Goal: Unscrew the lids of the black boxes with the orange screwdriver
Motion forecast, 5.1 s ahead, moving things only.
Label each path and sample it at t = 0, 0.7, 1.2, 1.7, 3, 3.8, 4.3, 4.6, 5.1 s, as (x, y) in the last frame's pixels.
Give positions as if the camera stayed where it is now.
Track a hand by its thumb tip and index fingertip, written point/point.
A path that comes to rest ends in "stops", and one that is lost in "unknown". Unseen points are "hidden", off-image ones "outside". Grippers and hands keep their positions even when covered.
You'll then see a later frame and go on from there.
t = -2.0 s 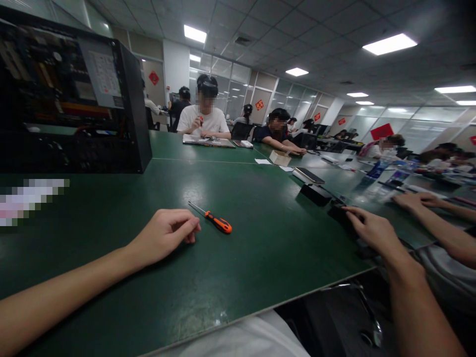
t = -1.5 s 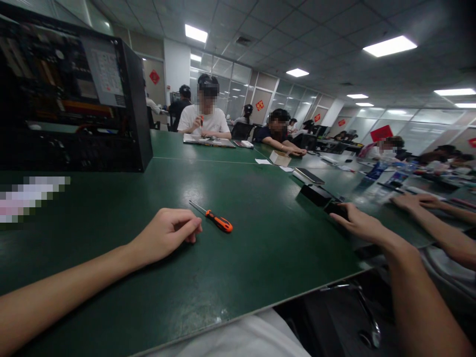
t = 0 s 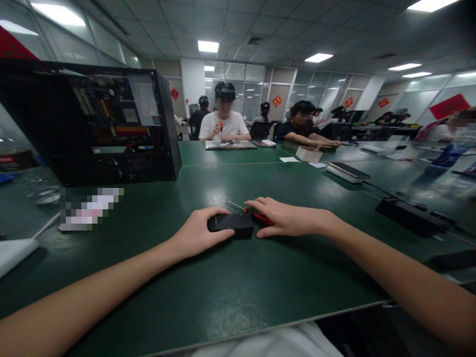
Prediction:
orange screwdriver: (253, 212) (270, 188) (271, 190) (270, 189) (259, 180) (252, 185) (251, 186) (244, 195) (240, 192)
left hand: (234, 232)/(232, 218) (236, 228)/(239, 217) (237, 229)/(242, 217) (240, 229)/(243, 217) (239, 227)/(243, 215) (238, 236)/(239, 219) stops
right hand: (258, 235)/(243, 205) (277, 173)/(273, 179) (282, 172)/(275, 176) (279, 170)/(275, 176) (256, 169)/(258, 174) (253, 183)/(244, 187) (250, 183)/(242, 189) (245, 189)/(236, 197) (241, 194)/(227, 198)

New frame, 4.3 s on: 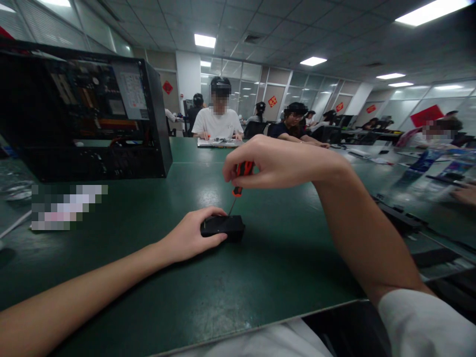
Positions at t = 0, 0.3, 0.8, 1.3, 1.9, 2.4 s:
orange screwdriver: (239, 186) (231, 196) (226, 193) (226, 195) (225, 197) (231, 189)
left hand: (225, 235)/(227, 219) (227, 235)/(227, 220) (225, 226)/(227, 217) (221, 224)/(223, 230) stops
right hand: (237, 184)/(229, 189) (231, 190)/(222, 197) (228, 195)/(213, 199) (227, 197)/(211, 198) (228, 196)/(213, 202) (231, 195)/(222, 203)

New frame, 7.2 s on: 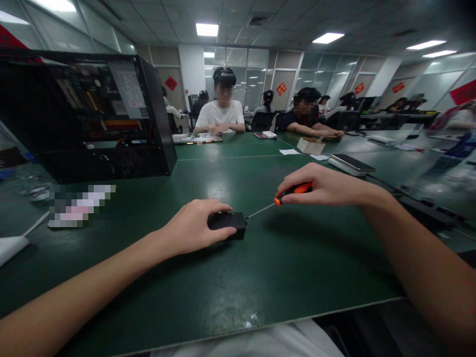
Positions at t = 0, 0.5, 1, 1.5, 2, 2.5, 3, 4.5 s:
orange screwdriver: (284, 197) (282, 197) (270, 206) (257, 214) (256, 216) (258, 207) (256, 208) (251, 209)
black box lid: (226, 220) (227, 220) (229, 220) (230, 220) (228, 220) (229, 219) (229, 219) (205, 209)
left hand: (234, 230)/(234, 214) (237, 230)/(236, 216) (238, 229)/(236, 216) (238, 229)/(237, 214) (227, 231)/(226, 216) (229, 229)/(228, 215) (229, 230)/(228, 216) (211, 209)/(210, 210)
right hand: (282, 203)/(275, 202) (280, 204)/(273, 203) (265, 209)/(275, 214) (252, 222)/(267, 223) (250, 225)/(263, 224) (254, 215)/(258, 213) (254, 215)/(254, 215) (250, 215)/(249, 210)

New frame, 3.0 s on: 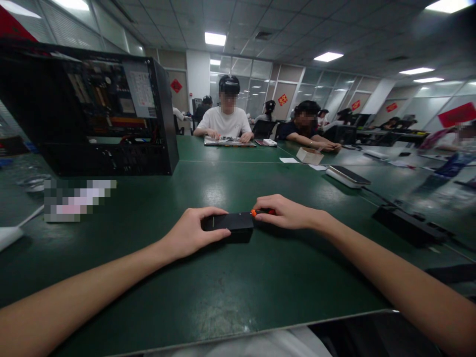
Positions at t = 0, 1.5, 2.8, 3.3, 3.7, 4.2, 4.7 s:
black plastic box: (231, 231) (230, 231) hidden (357, 198) stops
black box lid: (231, 221) (206, 210) (233, 229) (235, 225) (237, 227) (248, 224) (363, 190)
left hand: (231, 233)/(230, 218) (213, 210)/(211, 212) (230, 225)/(231, 224) (230, 224)/(229, 221) (231, 224)/(234, 223) stops

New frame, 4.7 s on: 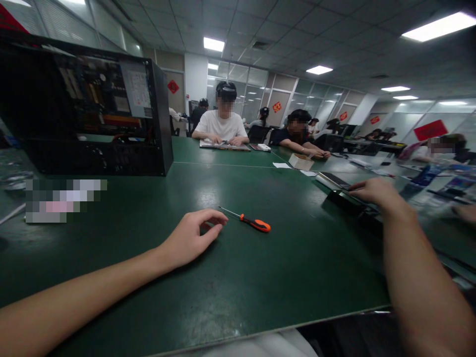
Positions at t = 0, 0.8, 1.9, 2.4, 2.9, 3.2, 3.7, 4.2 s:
black plastic box: (372, 224) (372, 224) (372, 224) (372, 224) (372, 224) (387, 227) (284, 210) (223, 230)
left hand: (222, 227)/(229, 224) (221, 228)/(228, 232) (221, 233)/(229, 237) (221, 233)/(229, 238) (220, 232)/(228, 235) (222, 231)/(228, 235) (223, 226)/(226, 209) (229, 241)/(231, 222)
right hand: (349, 191)/(349, 191) (344, 196)/(344, 195) (347, 199)/(346, 196) (341, 199)/(343, 196) (379, 208)/(392, 214) (379, 227)/(390, 231) (290, 219)/(301, 215) (240, 226)/(243, 222)

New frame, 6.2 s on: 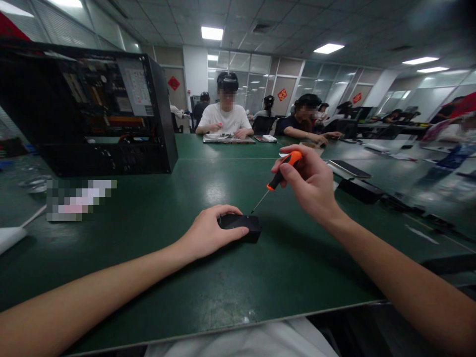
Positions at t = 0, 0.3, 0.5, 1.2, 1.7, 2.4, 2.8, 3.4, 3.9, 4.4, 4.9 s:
orange screwdriver: (276, 179) (271, 185) (271, 185) (264, 184) (257, 185) (256, 184) (257, 184) (248, 189) stops
right hand: (279, 165)/(279, 153) (274, 171)/(273, 158) (273, 171)/(273, 158) (258, 179)/(254, 178) (259, 188)/(243, 182) (258, 190)/(243, 184) (256, 190)/(245, 186) (249, 189)/(241, 190) (248, 194)/(233, 194) (247, 203)/(234, 197) (246, 193)/(237, 196)

